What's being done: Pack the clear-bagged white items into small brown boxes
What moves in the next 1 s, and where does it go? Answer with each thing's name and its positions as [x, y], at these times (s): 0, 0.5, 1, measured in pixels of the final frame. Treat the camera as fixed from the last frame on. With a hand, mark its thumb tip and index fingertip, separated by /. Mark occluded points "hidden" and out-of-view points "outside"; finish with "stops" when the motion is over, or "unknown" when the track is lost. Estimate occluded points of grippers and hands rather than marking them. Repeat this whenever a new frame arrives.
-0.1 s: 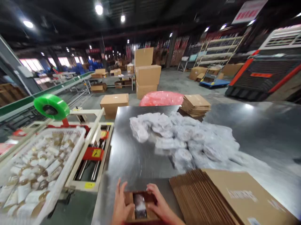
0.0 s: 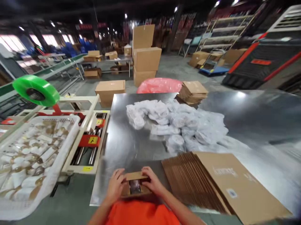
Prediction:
left hand: [123, 185]/[127, 181] [129, 183]/[119, 175] [127, 171]/[123, 172]
right hand: [142, 187]/[142, 180] [139, 180]/[141, 169] [138, 180]/[142, 171]

